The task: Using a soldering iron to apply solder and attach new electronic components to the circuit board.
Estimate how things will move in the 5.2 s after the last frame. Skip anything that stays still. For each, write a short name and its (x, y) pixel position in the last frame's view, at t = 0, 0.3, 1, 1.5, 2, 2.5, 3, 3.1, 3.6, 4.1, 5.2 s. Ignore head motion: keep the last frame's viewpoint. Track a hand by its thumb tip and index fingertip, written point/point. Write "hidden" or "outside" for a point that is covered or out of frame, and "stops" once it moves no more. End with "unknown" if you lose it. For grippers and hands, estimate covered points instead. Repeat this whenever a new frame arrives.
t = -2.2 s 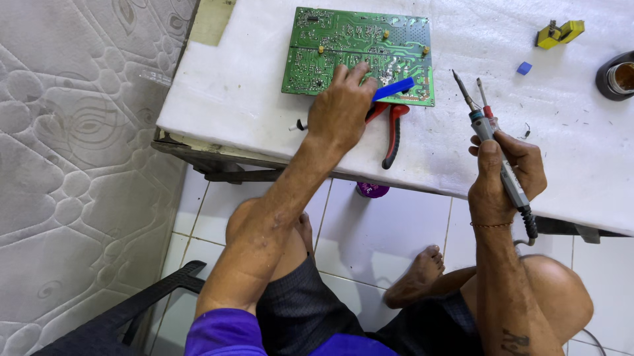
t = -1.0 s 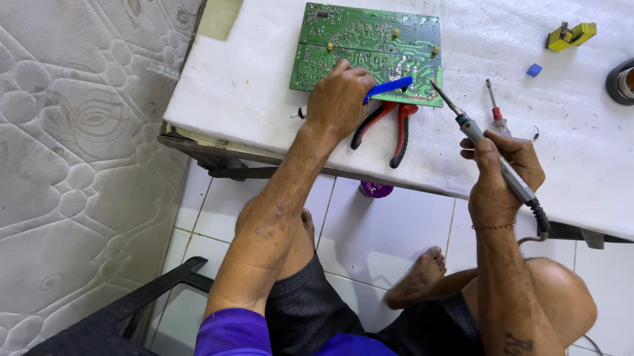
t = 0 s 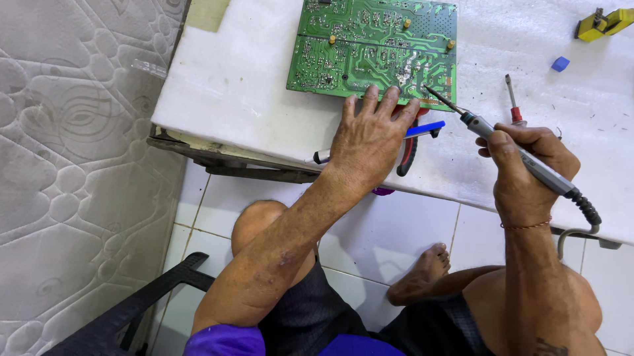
grey soldering iron: (512, 150) (497, 157) (488, 164) (490, 164) (485, 165) (483, 164) (482, 165) (480, 164) (478, 166) (481, 161) (483, 166)
blue desoldering pump: (409, 133) (411, 131) (396, 138) (406, 138) (407, 148) stops
left hand: (398, 125)/(416, 99) (397, 124)/(413, 103) (372, 138)/(406, 97) (413, 144)/(410, 97) (415, 154)/(428, 112) (413, 156)/(420, 116) stops
right hand: (496, 133)/(497, 131) (484, 139)/(491, 136) (476, 147)/(482, 143) (477, 148)/(485, 142) (471, 152)/(480, 146) (466, 152)/(477, 147) (466, 151)/(476, 148) (465, 151)/(476, 148) (458, 156)/(472, 150) (467, 145)/(476, 140) (464, 150)/(474, 146)

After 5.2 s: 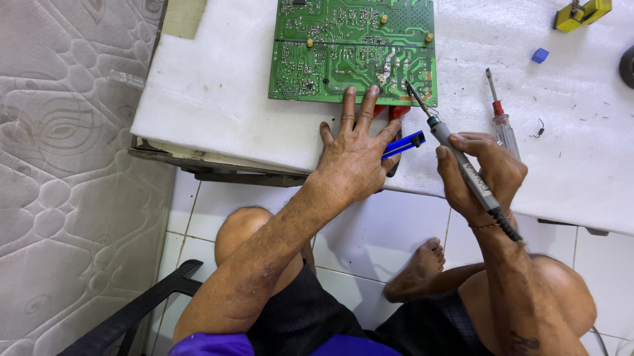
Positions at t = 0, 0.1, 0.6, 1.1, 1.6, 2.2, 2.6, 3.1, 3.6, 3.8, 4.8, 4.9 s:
grey soldering iron: (463, 163) (463, 160) (463, 161) (462, 161) (464, 162) (458, 162) (490, 144) (495, 136) stops
right hand: (443, 148)/(453, 143) (446, 146)/(457, 142) (445, 146)/(456, 142) (442, 147)/(453, 143) (446, 147)/(458, 143) (439, 148)/(450, 147) (477, 128)/(478, 138) (485, 123)/(489, 135) (485, 120)/(490, 138) (481, 127)/(484, 140) stops

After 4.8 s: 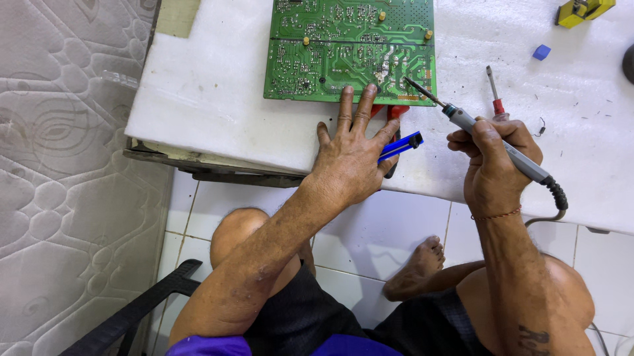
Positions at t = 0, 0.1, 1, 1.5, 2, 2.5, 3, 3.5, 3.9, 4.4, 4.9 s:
grey soldering iron: (489, 139) (490, 139) (483, 151) (474, 157) (450, 163) (473, 157) (447, 167) (491, 141) (491, 140) (477, 151) (471, 156)
right hand: (480, 124)/(483, 138) (482, 125)/(485, 138) (470, 135)/(472, 136) (460, 141)/(469, 138) (432, 145)/(439, 145) (454, 142)/(463, 138) (429, 150)/(437, 147) (480, 126)/(485, 140) (482, 123)/(485, 137) (463, 134)/(467, 134) (457, 139)/(465, 137)

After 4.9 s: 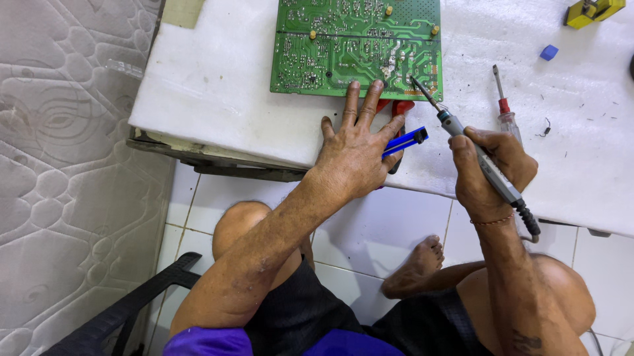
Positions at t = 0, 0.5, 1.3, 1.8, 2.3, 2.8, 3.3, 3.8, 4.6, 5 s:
grey soldering iron: (477, 154) (477, 151) (461, 159) (471, 157) (467, 158) (465, 159) (462, 158) (468, 156) (467, 158) (451, 162)
right hand: (462, 137)/(471, 135) (461, 133)/(469, 134) (438, 141)/(452, 140) (457, 140)/(467, 136) (455, 142)/(465, 138) (449, 144)/(462, 139) (445, 145)/(457, 141) (451, 141)/(462, 138) (449, 142)/(460, 139) (435, 147)/(445, 145)

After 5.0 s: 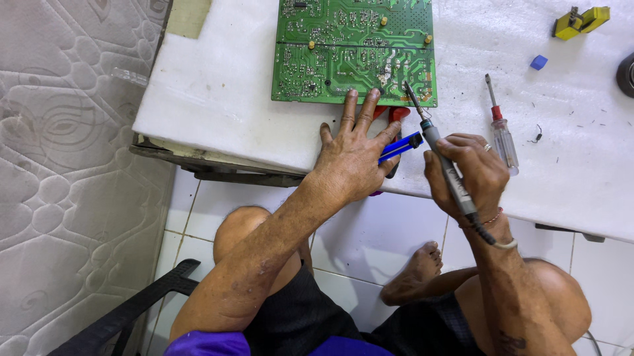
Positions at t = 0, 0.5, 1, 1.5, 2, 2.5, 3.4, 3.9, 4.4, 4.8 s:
grey soldering iron: (446, 165) (457, 161) (439, 167) (445, 164) (464, 159) (459, 162) (469, 156) (476, 151) (447, 161) (456, 161)
right hand: (430, 151)/(439, 149) (441, 147)/(451, 143) (421, 150)/(431, 151) (427, 148)/(438, 150) (448, 143)/(457, 140) (439, 143)/(450, 144) (450, 142)/(460, 139) (462, 135)/(465, 136) (431, 146)/(441, 146) (438, 143)/(450, 146)

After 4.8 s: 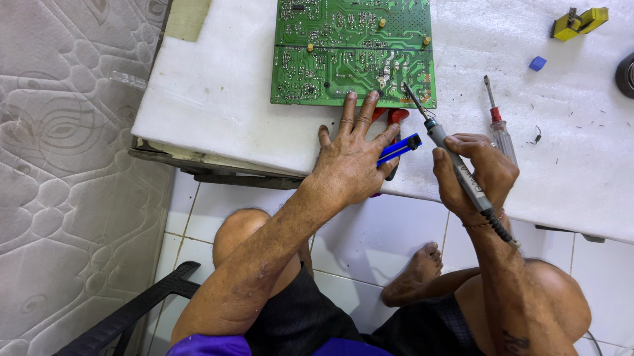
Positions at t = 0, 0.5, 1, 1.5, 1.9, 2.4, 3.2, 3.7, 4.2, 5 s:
grey soldering iron: (456, 163) (441, 167) (453, 164) (452, 164) (484, 149) (491, 143) (475, 152) (447, 166) (455, 159) (477, 155)
right hand: (437, 146)/(450, 148) (425, 150)/(433, 153) (435, 146)/(446, 148) (435, 144)/(445, 146) (468, 133)/(470, 136) (480, 125)/(487, 135) (472, 132)/(467, 144) (439, 143)/(443, 150) (447, 140)/(448, 145) (476, 140)/(477, 154)

